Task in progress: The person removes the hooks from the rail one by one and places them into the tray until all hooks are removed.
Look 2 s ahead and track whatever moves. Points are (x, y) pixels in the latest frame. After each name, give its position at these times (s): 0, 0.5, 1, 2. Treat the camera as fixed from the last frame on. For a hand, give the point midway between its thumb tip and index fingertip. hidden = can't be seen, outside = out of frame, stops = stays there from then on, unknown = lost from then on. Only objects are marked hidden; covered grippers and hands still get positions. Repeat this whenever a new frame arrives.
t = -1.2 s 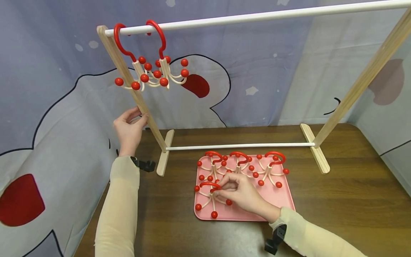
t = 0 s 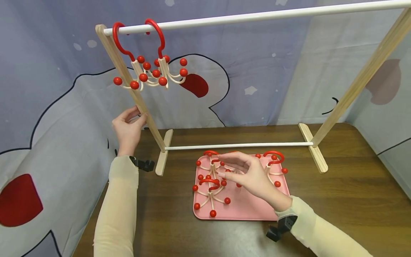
right hand: (218, 165) (221, 131) (212, 109) (183, 61)

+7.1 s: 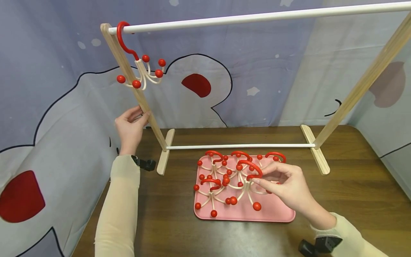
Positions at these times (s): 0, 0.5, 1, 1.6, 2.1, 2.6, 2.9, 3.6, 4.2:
red and cream multi-prong hook: (247, 186) (247, 189) (245, 192) (243, 192) stops
right hand: (255, 179) (252, 183) (248, 186) (245, 186) (251, 178) (260, 146) (258, 128) (229, 95) (199, 71)

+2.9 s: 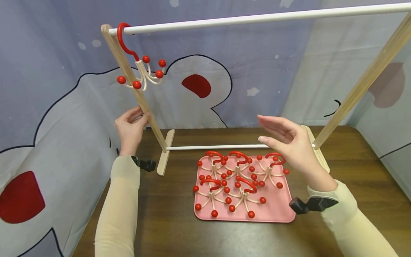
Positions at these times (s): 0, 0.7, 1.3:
right hand: (257, 129) (228, 96) (199, 72)

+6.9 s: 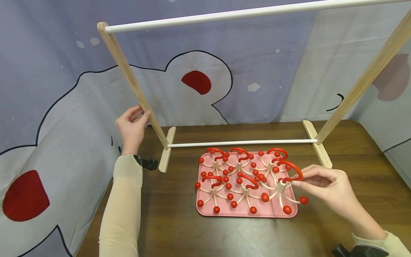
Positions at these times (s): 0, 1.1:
red and cream multi-prong hook: (281, 186) (274, 194)
right hand: (294, 182) (282, 190)

